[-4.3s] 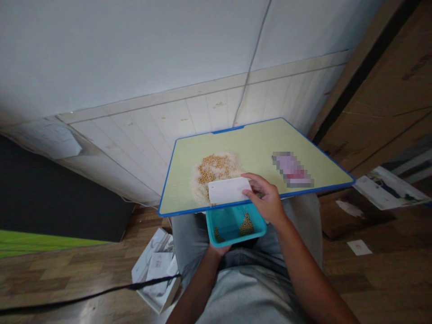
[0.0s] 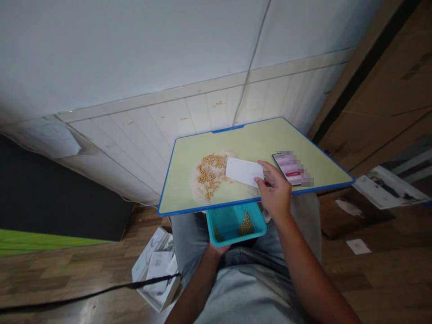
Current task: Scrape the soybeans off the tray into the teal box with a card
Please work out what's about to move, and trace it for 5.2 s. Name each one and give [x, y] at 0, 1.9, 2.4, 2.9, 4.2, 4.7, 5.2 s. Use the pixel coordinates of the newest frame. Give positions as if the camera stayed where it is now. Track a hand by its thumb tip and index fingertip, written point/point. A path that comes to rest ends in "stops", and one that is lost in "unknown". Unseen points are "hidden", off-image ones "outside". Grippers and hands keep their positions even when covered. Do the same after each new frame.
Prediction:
white card: [244, 172] [237, 179] [237, 179] [235, 182] [233, 191] [235, 187] [238, 185]
right hand: [256, 178]/[255, 164] [249, 183]/[248, 169] [249, 183]/[247, 170] [247, 184]/[246, 173] [245, 191]/[241, 182] [247, 188]/[246, 176] [249, 190]/[250, 175]

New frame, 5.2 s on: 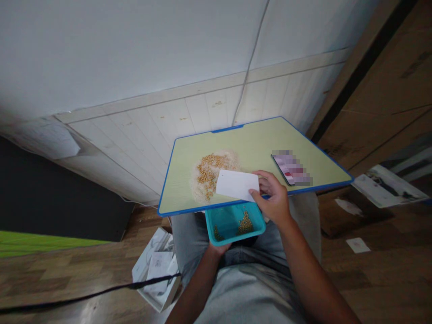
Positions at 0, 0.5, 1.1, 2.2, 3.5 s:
white card: [238, 184] [246, 175] [251, 176] [248, 178] [238, 186]
right hand: [248, 190]/[250, 175] [256, 183]/[260, 168] [263, 183]/[263, 167] [260, 183]/[259, 170] [250, 188]/[248, 175]

